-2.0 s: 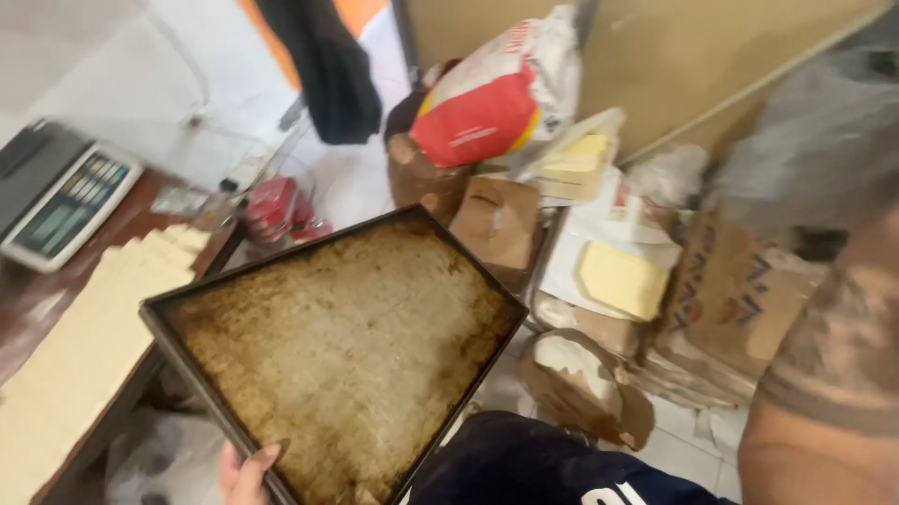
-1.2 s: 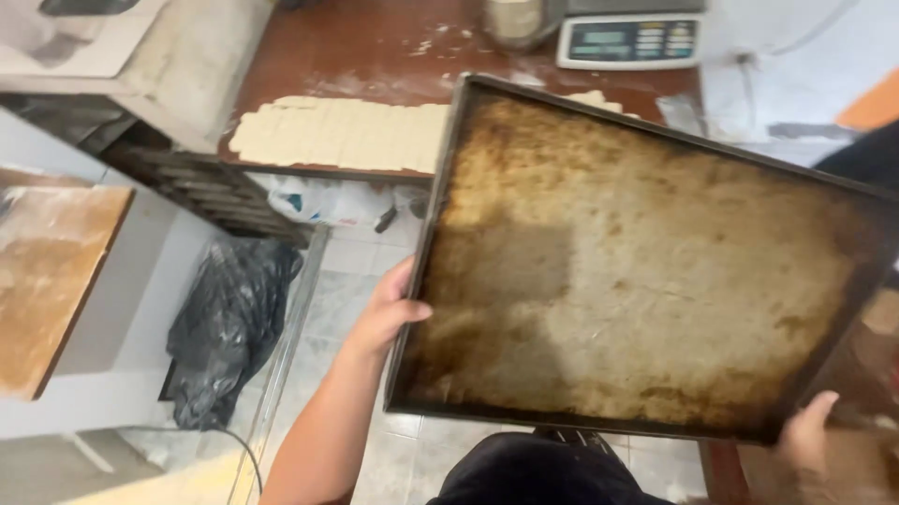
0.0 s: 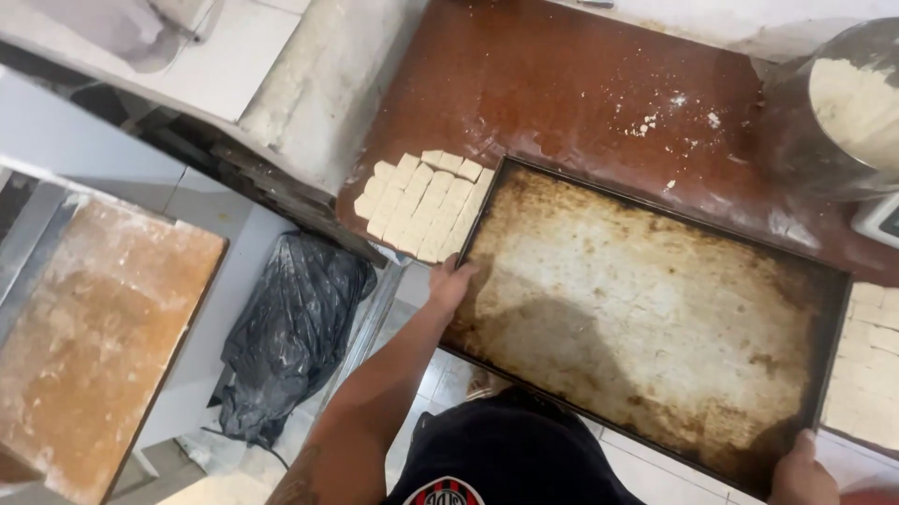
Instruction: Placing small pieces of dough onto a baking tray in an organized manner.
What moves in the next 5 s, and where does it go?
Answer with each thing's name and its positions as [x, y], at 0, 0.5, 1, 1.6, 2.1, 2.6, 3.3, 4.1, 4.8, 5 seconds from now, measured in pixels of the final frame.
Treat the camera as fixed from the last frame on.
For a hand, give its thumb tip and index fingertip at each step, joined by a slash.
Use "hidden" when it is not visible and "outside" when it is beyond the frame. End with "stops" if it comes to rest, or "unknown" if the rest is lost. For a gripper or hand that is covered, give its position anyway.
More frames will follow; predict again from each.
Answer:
metal baking tray: [646, 320] [651, 289] [625, 291] stops
pair of dough squares: hidden [444, 136] [433, 148] [447, 143] [450, 153] [457, 151] [472, 289] [476, 266] hidden hidden
pair of dough squares: hidden [481, 151] [458, 144] [475, 160] [470, 159] [559, 238] [491, 294] [501, 284] stops
stack of dough squares: hidden hidden hidden hidden hidden hidden hidden hidden [401, 159] [381, 134]
left hand: [475, 266]/[453, 255] [477, 218]/[476, 210] [432, 156]/[434, 140] [447, 147]/[457, 142] [441, 158]/[447, 149] [451, 155]/[457, 146] [466, 286]/[472, 272] [481, 235]/[480, 230] [400, 164]/[401, 156] [381, 139]/[385, 129]
right hand: [808, 430]/[796, 478] [809, 361]/[818, 383] [463, 151]/[469, 139] [478, 164]/[484, 160] [465, 167]/[479, 159] [552, 242]/[570, 241] [493, 295]/[497, 282] [503, 266]/[518, 253] [408, 174]/[418, 164] [413, 165]/[423, 156]

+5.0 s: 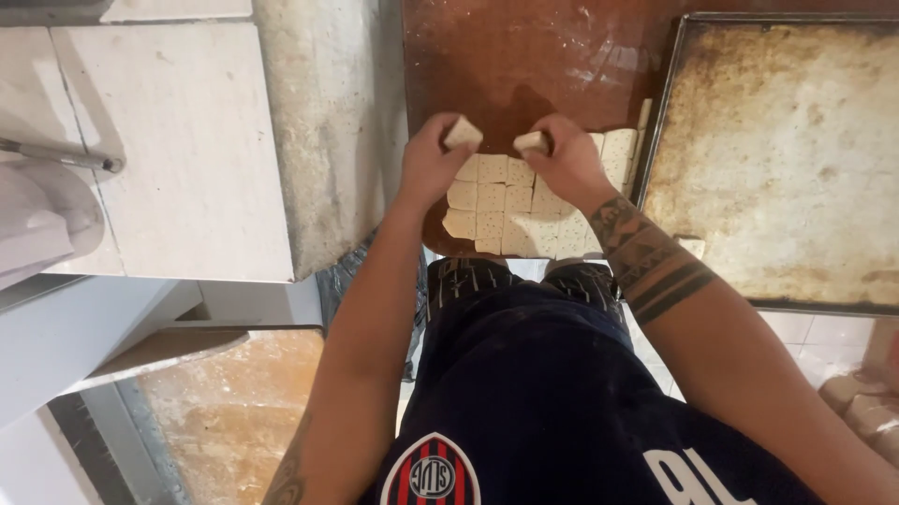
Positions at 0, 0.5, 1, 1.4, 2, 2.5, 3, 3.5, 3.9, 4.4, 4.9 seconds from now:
stack of dough squares: [462, 135] [471, 177] [465, 194] [443, 187] [457, 242] [550, 190] [616, 215] [677, 216] [670, 211] [682, 170] [698, 119]
stack of dough squares: [531, 143] [495, 180] [490, 197] [504, 190] [491, 242] [647, 197] [706, 185] [715, 217] [717, 211] [737, 169] [748, 115]
left hand: [471, 147]/[460, 120] [473, 190]/[472, 169] [464, 205]/[464, 184] [452, 196]/[434, 170] [466, 267]/[457, 224] [561, 207]/[554, 174] [636, 218]/[632, 189] [699, 233]/[686, 212] [681, 228]/[702, 184] [689, 185]/[719, 143] [715, 130]/[729, 93]
right hand: [525, 157]/[531, 133] [493, 198]/[499, 176] [489, 211]/[496, 187] [500, 217]/[509, 180] [493, 264]/[489, 227] [663, 210]/[663, 180] [735, 190]/[719, 163] [733, 228]/[722, 197] [717, 233]/[717, 186] [748, 186]/[747, 148] [770, 121]/[773, 79]

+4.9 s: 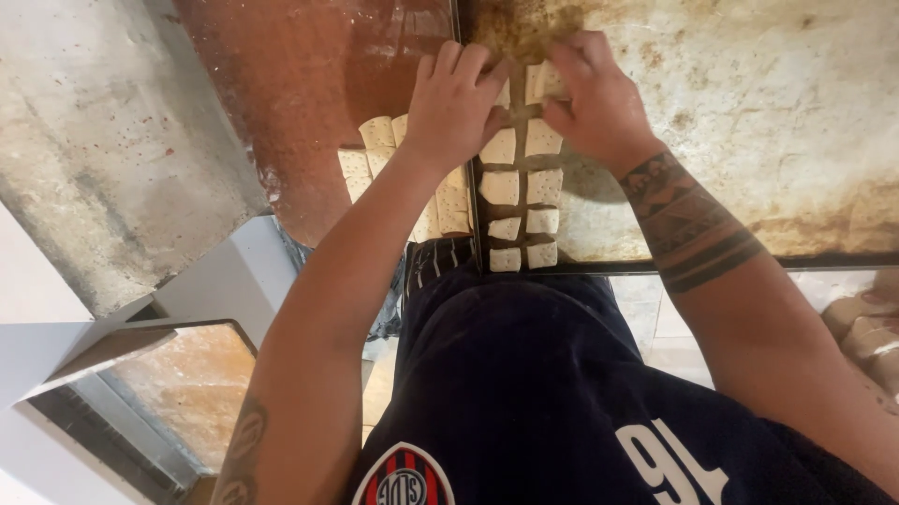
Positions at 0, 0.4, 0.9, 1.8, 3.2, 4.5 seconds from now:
stack of dough squares: hidden hidden hidden [343, 170] [358, 224] [361, 243]
stack of dough squares: hidden hidden hidden [374, 164] [379, 223] [430, 255]
left hand: [504, 108]/[501, 66] [499, 98]/[500, 85] unknown
right hand: [549, 93]/[539, 46] [554, 84]/[560, 76] [531, 50]/[536, 26] [379, 178]/[371, 147] [376, 238]/[383, 205] [437, 280]/[434, 232]

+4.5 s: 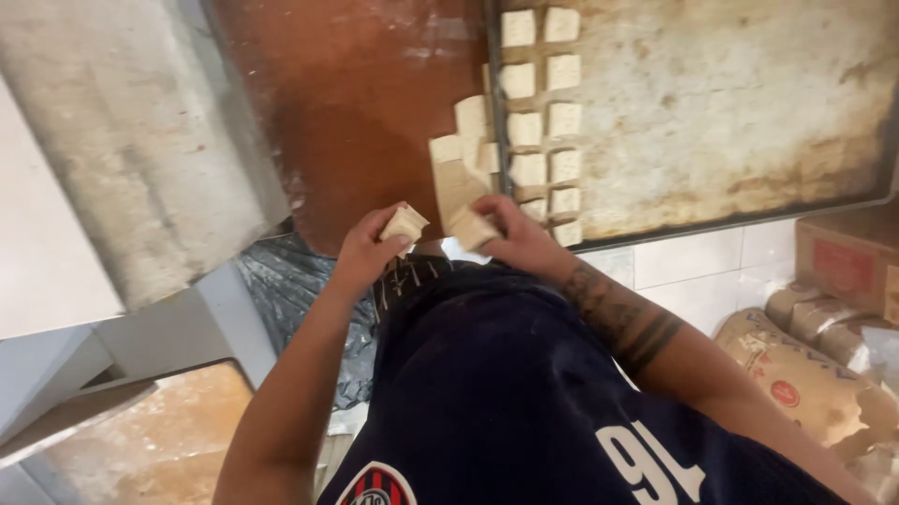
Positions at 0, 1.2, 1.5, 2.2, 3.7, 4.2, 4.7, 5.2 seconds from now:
stack of dough squares: [403, 226] [611, 224] [607, 220] [607, 189] [609, 145] [612, 122] [614, 135] [610, 88]
stack of dough squares: [475, 227] [657, 219] [648, 210] [647, 184] [656, 135] [645, 117] [647, 129] [643, 82]
left hand: [414, 239]/[405, 204] [632, 243]/[632, 202] [627, 238]/[627, 194] [626, 205]/[630, 167] [642, 152]/[637, 116] [628, 126]/[626, 99] [634, 130]/[627, 126] [623, 79]/[623, 65]
right hand: [485, 251]/[476, 205] [673, 245]/[656, 194] [657, 236]/[645, 186] [654, 208]/[644, 167] [673, 141]/[656, 120] [657, 129]/[658, 88] [658, 131]/[674, 116] [656, 80]/[660, 59]

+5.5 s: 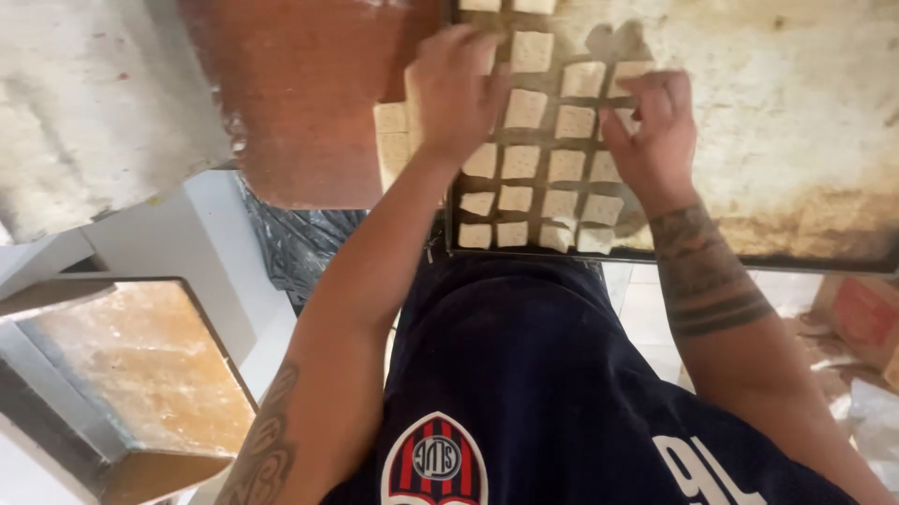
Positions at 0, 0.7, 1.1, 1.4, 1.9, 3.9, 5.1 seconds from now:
metal baking tray: [681, 123] [681, 123] [681, 123] [681, 123] [681, 123] [676, 111] [738, 99]
small stack of dough squares: [391, 118] [371, 114] [359, 111] [390, 111] [368, 94] [609, 12] [609, 12]
small stack of dough squares: [422, 79] [422, 79] [423, 90] [422, 113] [429, 116] [665, 8] [665, 8]
left hand: [501, 66]/[495, 41] [413, 146]/[412, 129] [349, 120]/[353, 103] [371, 123]/[380, 105] [364, 109]/[354, 85] [408, 200]/[407, 228] [473, 199]/[494, 210]
right hand: [609, 102]/[621, 86] [423, 85]/[405, 50] [420, 98]/[420, 86] [423, 127]/[425, 111] [426, 137]/[435, 112] [891, 152]/outside outside

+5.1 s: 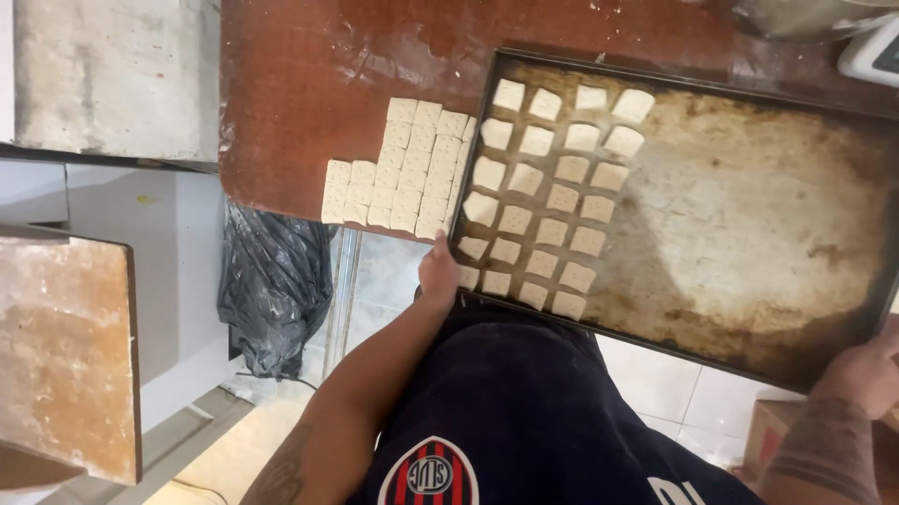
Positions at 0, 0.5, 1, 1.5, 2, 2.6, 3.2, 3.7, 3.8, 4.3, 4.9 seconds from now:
metal baking tray: [681, 213] [657, 211] stops
stack of dough squares: [402, 111] [402, 111] [414, 107] [406, 127] [398, 151] [337, 152] [326, 162] [336, 194] [332, 202] [336, 156] [589, 283]
stack of dough squares: [428, 115] [428, 115] [434, 110] [436, 140] [431, 164] [395, 173] [372, 174] [363, 201] [362, 210] [408, 183] [658, 309]
left hand: [436, 231]/[455, 252] [410, 211]/[404, 227] [407, 121]/[404, 91] [397, 129]/[406, 117] [391, 158]/[403, 144] [332, 153]/[347, 136] [322, 173]/[334, 138] [326, 206]/[333, 179] [321, 218]/[333, 185] [338, 157]/[342, 140] [598, 292]/[605, 268]
right hand: [876, 352]/[888, 319] [802, 285]/[825, 277] [426, 109]/[428, 86] [424, 144]/[429, 119] [413, 164]/[419, 140] [374, 172]/[384, 154] [352, 184]/[362, 149] [348, 208]/[356, 182] [350, 216]/[350, 182] [400, 185]/[412, 157] [675, 318]/[668, 285]

